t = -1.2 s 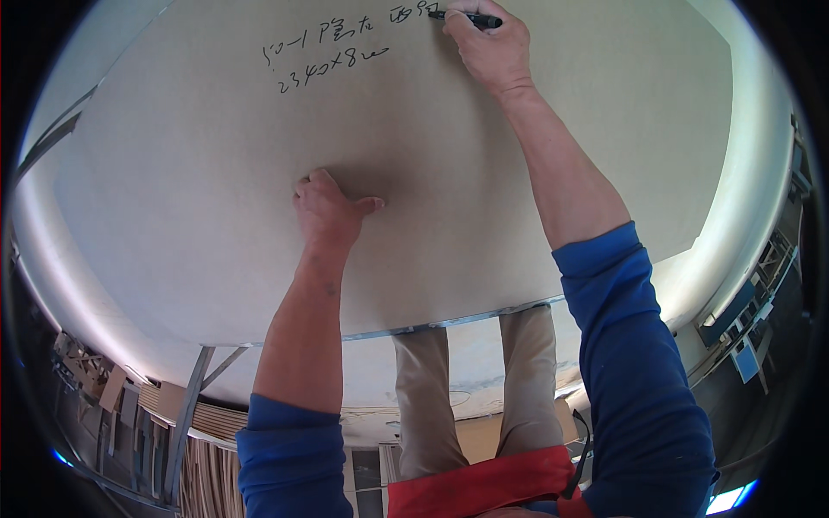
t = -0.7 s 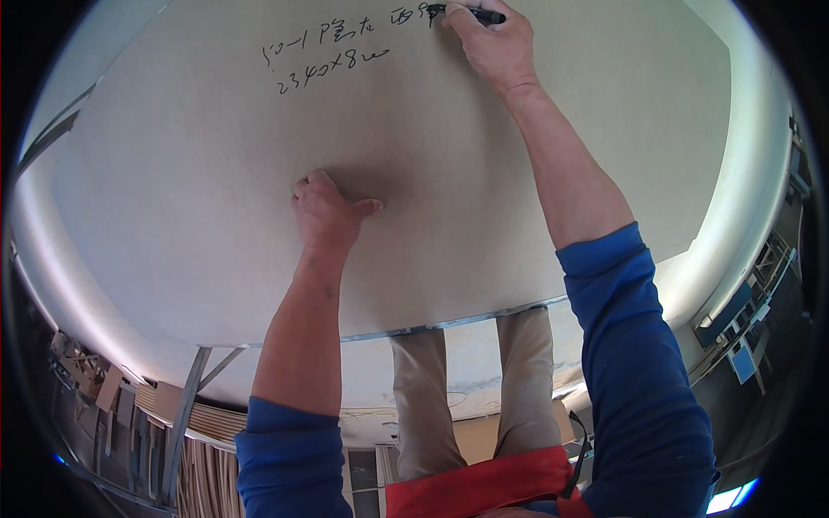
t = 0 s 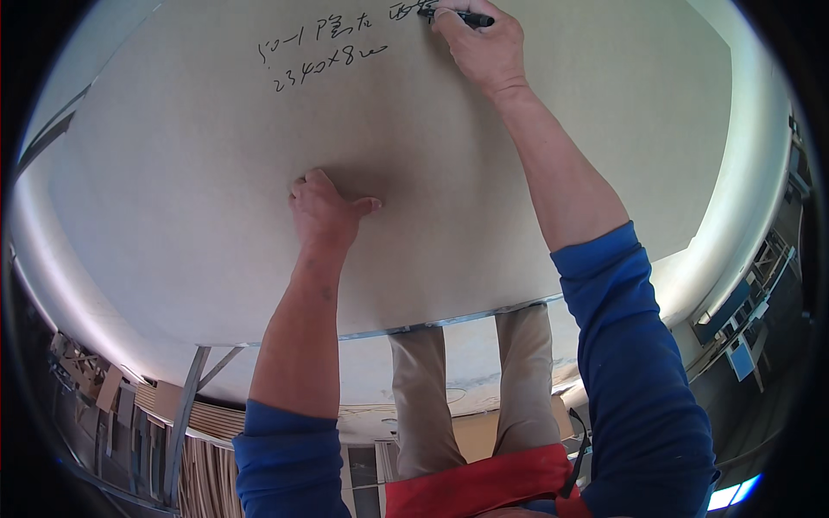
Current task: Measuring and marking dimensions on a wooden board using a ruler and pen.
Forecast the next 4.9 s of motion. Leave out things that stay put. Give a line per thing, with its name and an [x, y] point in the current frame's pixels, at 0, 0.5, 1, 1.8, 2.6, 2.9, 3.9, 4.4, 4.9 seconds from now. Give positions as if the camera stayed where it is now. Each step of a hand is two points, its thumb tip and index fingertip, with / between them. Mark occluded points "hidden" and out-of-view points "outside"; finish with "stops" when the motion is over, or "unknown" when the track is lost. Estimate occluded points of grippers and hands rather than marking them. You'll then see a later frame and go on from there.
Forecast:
black marker pen: [460, 17] [461, 17] [480, 11] [453, 310] [521, 422] [532, 441] [639, 421] [668, 398] [704, 371]
left hand: [371, 208]/[324, 186] [368, 206]/[321, 189] [367, 202]/[321, 186] [376, 188]/[327, 166] [305, 398]/[304, 387] [349, 378]/[347, 367] [654, 410]/[654, 407] [675, 394]/[671, 395] [708, 368]/[706, 364]
right hand: [447, 8]/[442, 11] [444, 12]/[439, 19] [449, 3]/[442, 11] [444, 314]/[439, 307] [523, 427]/[522, 410] [531, 448]/[533, 433] [638, 423]/[640, 417] [663, 402]/[664, 402] [701, 375]/[700, 375]

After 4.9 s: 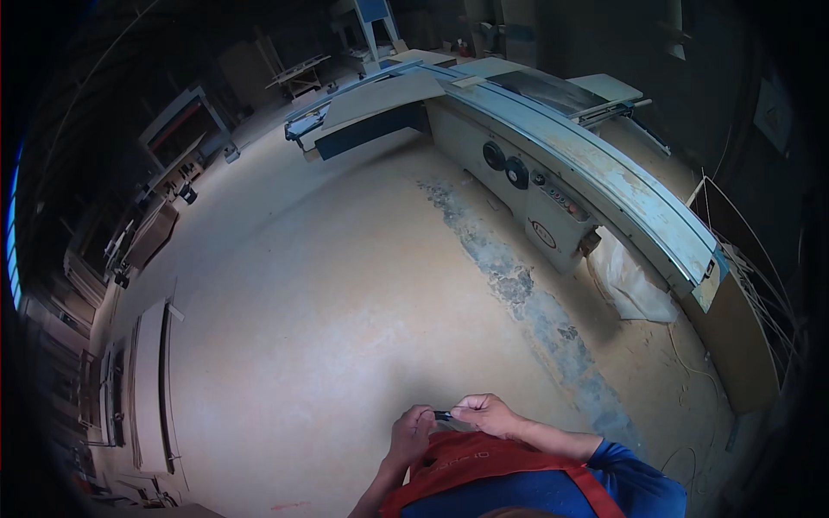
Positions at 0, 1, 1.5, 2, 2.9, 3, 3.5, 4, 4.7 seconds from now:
black marker pen: [443, 416] [415, 186] [399, 173] [414, 125] [399, 82] [400, 80] hidden hidden hidden
small wooden board marked 1010x800: [381, 98] [381, 98] [381, 98] [381, 98] [376, 102] [377, 101] [389, 107] [364, 100] [274, 177]
left hand: [430, 413]/[431, 412] [401, 184]/[400, 196] [392, 171]/[392, 182] [376, 139]/[374, 148] [382, 138]/[389, 146] [383, 137]/[390, 145] [392, 128]/[398, 133] [387, 127]/[396, 133] [343, 204]/[351, 201]
right hand: [454, 412]/[456, 420] [410, 185]/[416, 183] [402, 175]/[409, 177] [408, 121]/[407, 133] [396, 81]/[398, 77] [396, 80]/[399, 76] [408, 68]/[410, 68] [372, 42]/[374, 41] [237, 104]/[237, 105]

